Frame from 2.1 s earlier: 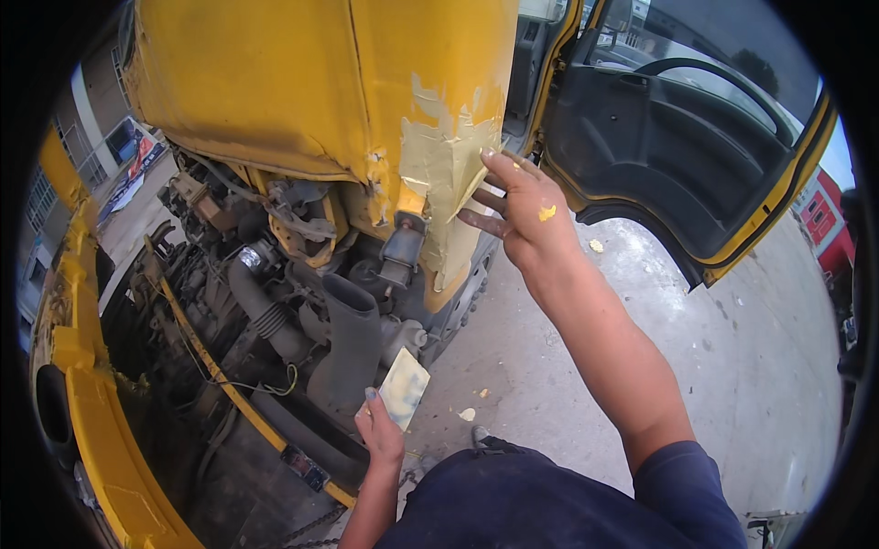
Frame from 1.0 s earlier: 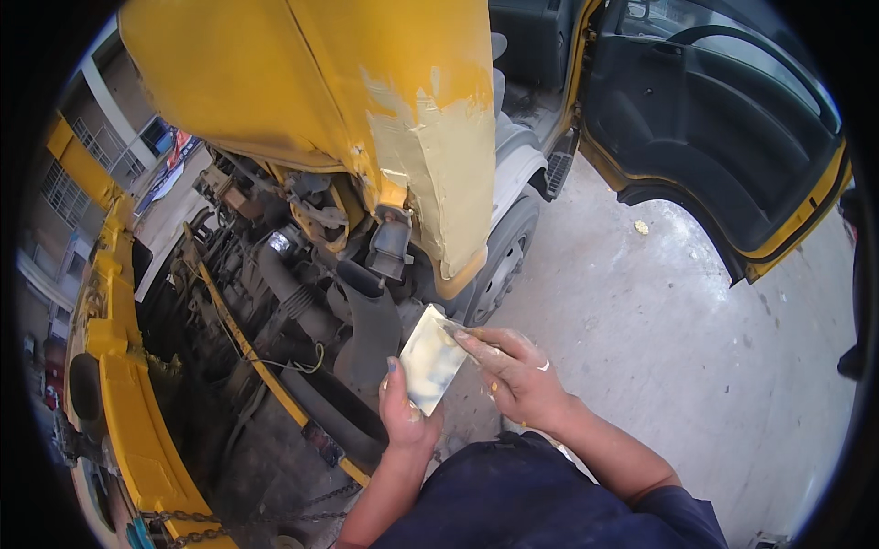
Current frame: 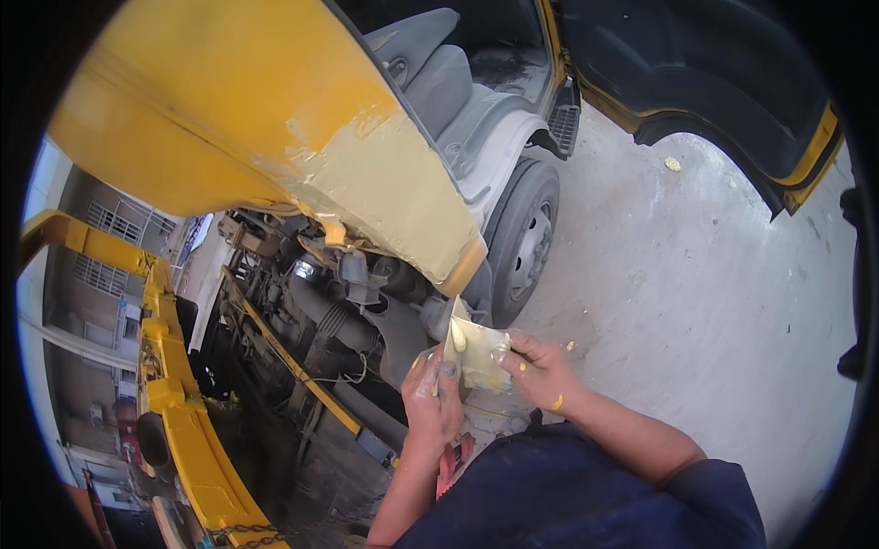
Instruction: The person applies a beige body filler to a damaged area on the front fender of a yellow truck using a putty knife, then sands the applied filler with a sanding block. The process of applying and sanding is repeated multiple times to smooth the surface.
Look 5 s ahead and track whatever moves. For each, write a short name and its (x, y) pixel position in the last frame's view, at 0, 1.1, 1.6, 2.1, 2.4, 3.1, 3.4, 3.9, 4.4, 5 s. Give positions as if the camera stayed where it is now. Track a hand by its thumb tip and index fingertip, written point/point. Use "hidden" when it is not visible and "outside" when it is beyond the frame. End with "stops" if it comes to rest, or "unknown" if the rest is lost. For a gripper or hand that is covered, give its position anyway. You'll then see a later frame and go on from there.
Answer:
rectangular metal putty scraper: (483, 355) (494, 240) (476, 253) (498, 249) (481, 254) (456, 207) (432, 185) (384, 132) (462, 299) (503, 194)
rectangular metal putty scraper: (452, 336) (444, 397) (443, 402) (445, 401) (441, 402) (446, 398) (445, 397) (444, 398) (419, 369) (471, 341)
left hand: (448, 361)/(447, 342) (419, 403)/(443, 401) (418, 403)/(446, 406) (419, 403)/(443, 404) (419, 404)/(442, 404) (421, 400)/(445, 399) (421, 399)/(445, 399) (422, 399)/(444, 400) (374, 379)/(407, 352) (429, 367)/(450, 325)
right hand: (497, 353)/(487, 340) (502, 236)/(495, 228) (483, 241)/(480, 234) (507, 241)/(503, 231) (489, 245)/(490, 235) (452, 193)/(462, 183) (421, 161)/(436, 153) (363, 106)/(387, 99) (489, 308)/(471, 278) (520, 195)/(505, 187)

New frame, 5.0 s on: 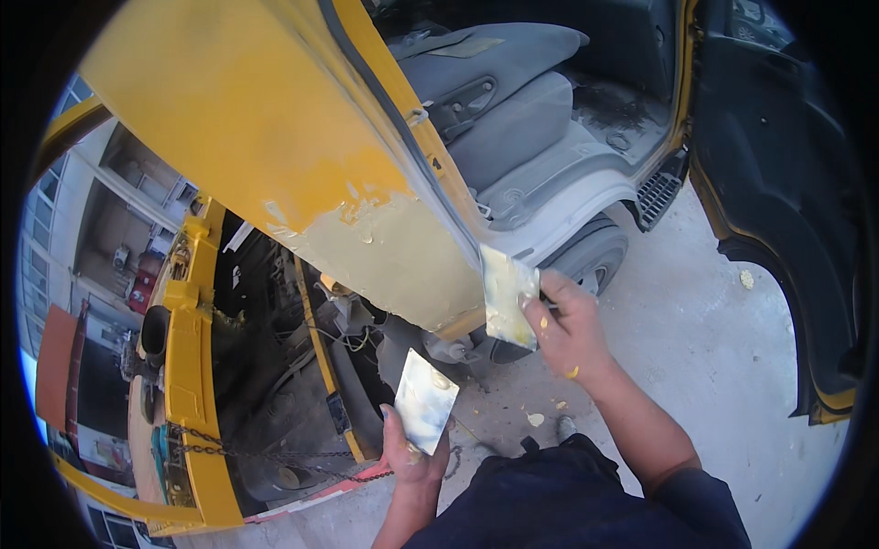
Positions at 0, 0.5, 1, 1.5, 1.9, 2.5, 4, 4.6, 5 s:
rectangular metal putty scraper: (510, 296) (450, 229) (485, 293) (509, 321) (526, 375) (532, 354) (448, 426) (446, 424) (483, 398)
rectangular metal putty scraper: (424, 401) (444, 405) (443, 403) (449, 398) (492, 402) (472, 403) (374, 410) (427, 447) (382, 411)
left hand: (377, 405)/(415, 377) (400, 414)/(430, 386) (400, 408)/(430, 383) (410, 407)/(439, 381) (455, 391)/(489, 375) (427, 411)/(457, 392) (338, 414)/(374, 395) (387, 425)/(427, 422) (347, 427)/(387, 410)
right hand: (524, 306)/(516, 288) (466, 233)/(464, 204) (494, 300)/(490, 273) (520, 326)/(517, 311) (528, 355)/(510, 345) (541, 355)/(534, 339) (454, 437)/(455, 418) (439, 403)/(439, 407) (484, 396)/(489, 387)

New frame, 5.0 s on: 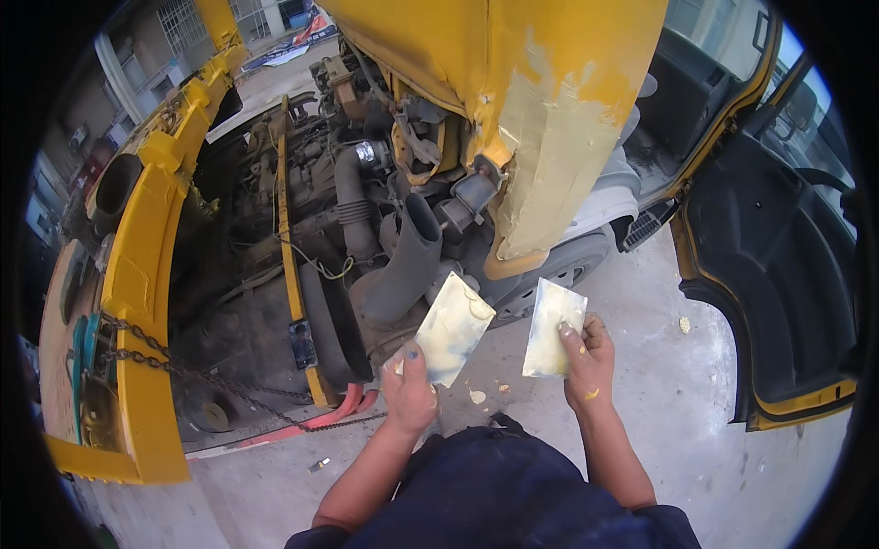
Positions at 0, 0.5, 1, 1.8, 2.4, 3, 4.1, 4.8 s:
rectangular metal putty scraper: (554, 329) (526, 338) (507, 347) (606, 130) (612, 95) (599, 88) (614, 139) (585, 165)
rectangular metal putty scraper: (452, 328) (482, 336) (485, 323) (412, 364) (406, 384) stops
left hand: (408, 342)/(445, 331) (467, 366)/(471, 334) (481, 353)/(474, 326) (381, 365)/(410, 366) (381, 388)/(404, 393) stops
right hand: (559, 326)/(558, 320) (530, 345)/(533, 328) (513, 363)/(515, 354) (626, 169)/(586, 162) (639, 131)/(596, 124) (622, 133)/(576, 121) (630, 177)/(594, 165) (607, 193)/(570, 188)

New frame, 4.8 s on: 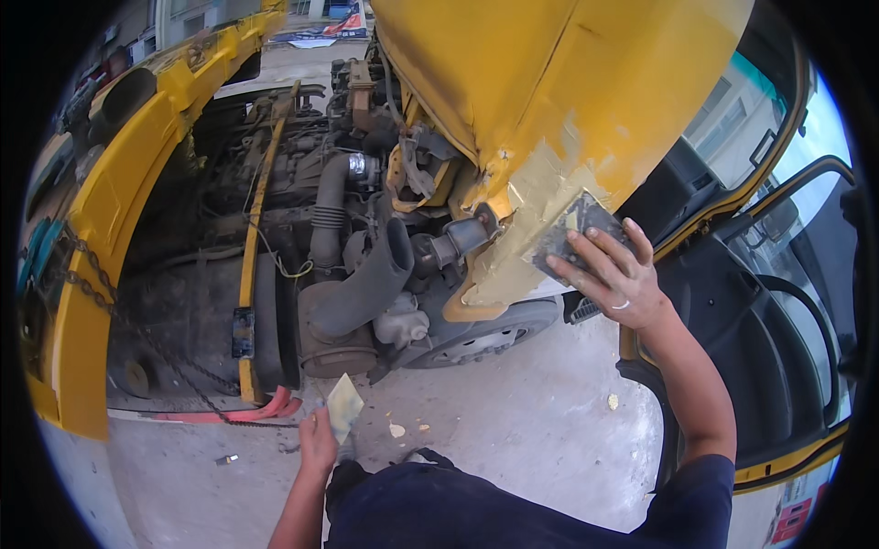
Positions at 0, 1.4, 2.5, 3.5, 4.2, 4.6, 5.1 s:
rectangular metal putty scraper: (574, 239) (549, 315) (553, 275) (602, 246) (570, 244) (588, 272) (567, 273)
rectangular metal putty scraper: (343, 408) (345, 401) (338, 373) (338, 380) stops
left hand: (319, 403)/(340, 415) (321, 386)/(341, 398) (322, 351)/(335, 375) (322, 360)/(333, 383) (321, 364)/(329, 387) stops
right hand: (585, 268)/(556, 256) (569, 338)/(557, 310) (570, 286)/(575, 273) (613, 250)/(613, 249) (581, 256)/(580, 252) (593, 282)/(592, 279) (575, 283)/(575, 279)

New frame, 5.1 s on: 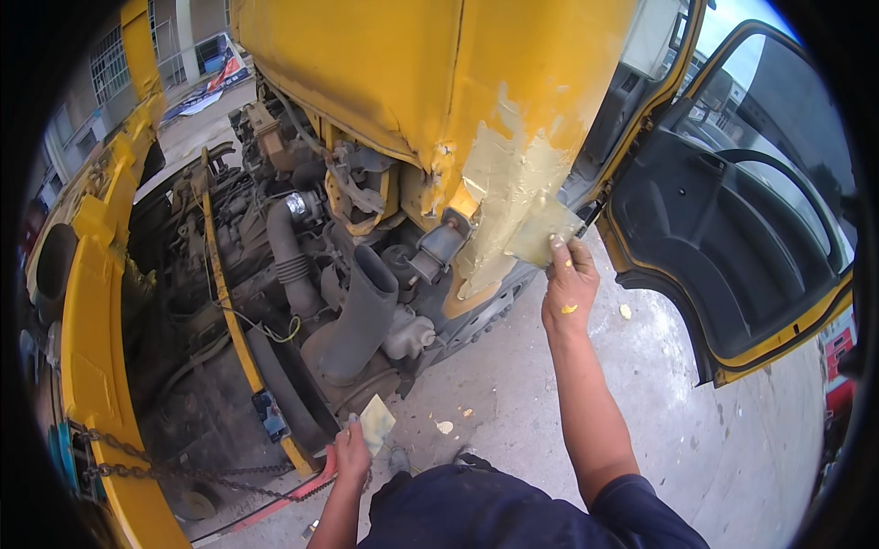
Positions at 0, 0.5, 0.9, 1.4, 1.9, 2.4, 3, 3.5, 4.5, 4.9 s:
rectangular metal putty scraper: (544, 232) (511, 250) (520, 262) (523, 269) (522, 293) (492, 293) (474, 320) (475, 318) (472, 313) (463, 326)
left hand: (352, 416)/(371, 430) (349, 418)/(367, 429) (347, 423)/(365, 432) (346, 425)/(363, 432) (355, 425)/(371, 436) (358, 421)/(370, 439) (350, 426)/(365, 443) (351, 426)/(364, 441) (343, 429)/(356, 440) (342, 431)/(355, 443)
right hand: (555, 239)/(553, 234) (523, 258)/(523, 248) (531, 269)/(530, 258) (532, 277)/(530, 268) (535, 298)/(535, 292) (501, 302)/(504, 298) (483, 326)/(488, 322) (482, 328)/(488, 324) (476, 323)/(484, 322) (471, 332)/(479, 333)

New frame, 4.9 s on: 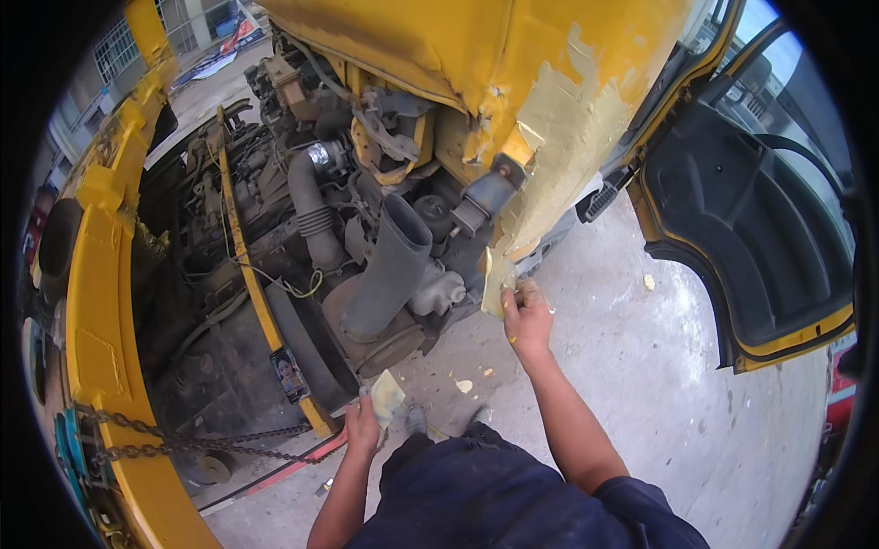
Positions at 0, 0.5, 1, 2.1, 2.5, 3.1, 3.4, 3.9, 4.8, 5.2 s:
rectangular metal putty scraper: (497, 284) (508, 272) (534, 249) (537, 245) (534, 247) (539, 276) (519, 264) (508, 257) (543, 220) (589, 165)
rectangular metal putty scraper: (386, 397) (385, 400) (392, 397) (397, 400) (391, 404) (402, 405) (391, 398) (392, 398) (392, 391) (401, 390)
left hand: (363, 391)/(376, 403) (362, 396)/(371, 403) (372, 395)/(383, 407) (373, 395)/(385, 403) (366, 398)/(379, 402) (383, 396)/(391, 402) (371, 389)/(387, 402) (372, 385)/(386, 404) (373, 383)/(384, 399) (379, 379)/(388, 395)
right hand: (505, 291)/(513, 292) (523, 288)/(525, 279) (550, 264)/(552, 252) (559, 257)/(560, 248) (548, 254)/(545, 245) (549, 278)/(549, 276) (530, 267)/(531, 263) (505, 263)/(506, 255) (560, 212)/(549, 211) (611, 147)/(593, 151)

